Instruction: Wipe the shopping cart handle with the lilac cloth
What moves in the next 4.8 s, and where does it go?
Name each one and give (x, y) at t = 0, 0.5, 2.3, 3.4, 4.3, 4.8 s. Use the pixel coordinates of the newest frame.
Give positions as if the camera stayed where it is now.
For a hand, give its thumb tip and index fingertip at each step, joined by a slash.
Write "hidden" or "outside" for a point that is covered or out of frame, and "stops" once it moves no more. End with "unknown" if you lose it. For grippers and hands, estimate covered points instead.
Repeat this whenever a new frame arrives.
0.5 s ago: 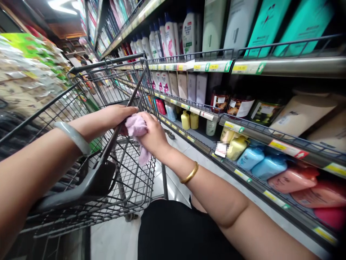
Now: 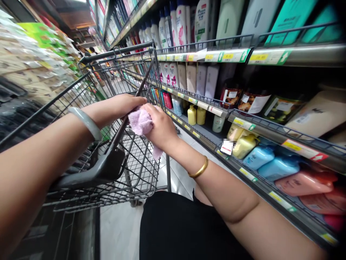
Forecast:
grey wire shopping cart: (111, 134) (114, 134) (105, 141) (105, 139) (110, 136) (111, 137)
lilac cloth: (142, 124) (149, 132) hidden (156, 140) (160, 140) (163, 136)
left hand: (146, 102)/(142, 111) (145, 101)/(141, 113) (149, 97)/(145, 112) (149, 96)/(144, 110) (150, 95)/(148, 109) (152, 92)/(151, 106)
right hand: (145, 123)/(143, 116) (149, 130)/(149, 126) unknown

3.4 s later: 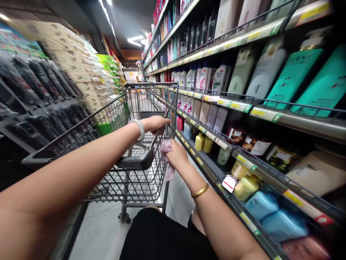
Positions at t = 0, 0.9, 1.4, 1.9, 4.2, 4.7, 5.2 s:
lilac cloth: (167, 155) (170, 156) (173, 154) (174, 149) (174, 157) (172, 149) (169, 139)
left hand: (171, 121)/(165, 130) (172, 120)/(167, 129) (173, 118)/(170, 128) stops
right hand: (165, 150)/(165, 146) (168, 148)/(166, 146) (171, 145)/(170, 142) (174, 141)/(172, 136) (172, 149)/(170, 147) unknown

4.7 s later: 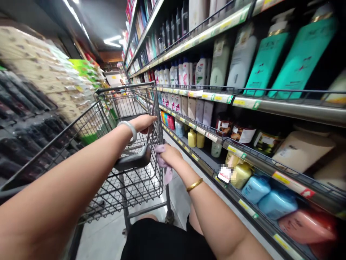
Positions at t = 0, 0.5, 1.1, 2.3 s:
grey wire shopping cart: (116, 152) (116, 151) (116, 150) (52, 184)
lilac cloth: (160, 152) (154, 142) (154, 134) (137, 162)

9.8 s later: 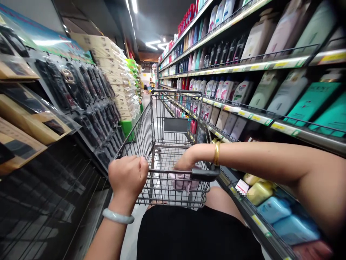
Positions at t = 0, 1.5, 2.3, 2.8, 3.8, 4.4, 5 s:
grey wire shopping cart: (168, 150) (176, 146) (181, 140) (182, 138) (182, 137) stops
lilac cloth: (184, 180) (220, 163) (212, 168) (212, 165) (219, 143) (213, 150) (215, 151)
left hand: (143, 158)/(139, 173) (149, 159)/(146, 169) (193, 173)/(175, 172) (200, 160)/(182, 159) (208, 148)/(190, 151) (206, 144)/(190, 148) (207, 144)/(189, 147)
right hand: (179, 183)/(176, 183) (228, 168)/(223, 163) (210, 172)/(213, 162) (205, 167)/(208, 155) (219, 144)/(219, 137) (213, 149)/(213, 144) (214, 150)/(214, 145)

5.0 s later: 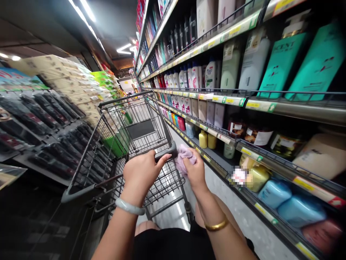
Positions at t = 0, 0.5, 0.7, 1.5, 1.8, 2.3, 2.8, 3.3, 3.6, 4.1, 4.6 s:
grey wire shopping cart: (135, 152) (134, 149) (135, 149) (139, 146) (141, 145) (145, 141) (147, 136) (148, 136) (149, 134) (148, 135) (145, 137)
lilac cloth: (184, 157) (183, 156) (182, 158) (183, 154) (179, 146) (183, 137) (190, 135) (189, 134) (189, 135) (188, 137) (188, 138)
left hand: (168, 155)/(153, 162) (168, 154)/(153, 161) (168, 154)/(152, 161) (170, 142)/(162, 150) (174, 138)/(167, 146) (179, 131)/(175, 142) (185, 125)/(179, 135) (185, 121)/(180, 132) (185, 121)/(179, 131) stops
right hand: (183, 157)/(183, 150) (182, 158)/(182, 150) (182, 157)/(182, 150) (182, 155)/(183, 148) (179, 152)/(179, 145) (181, 141)/(182, 134) (188, 136)/(191, 131) (187, 136)/(188, 131) (187, 138)/(187, 133) (187, 137)/(189, 134) (188, 138)/(189, 135)

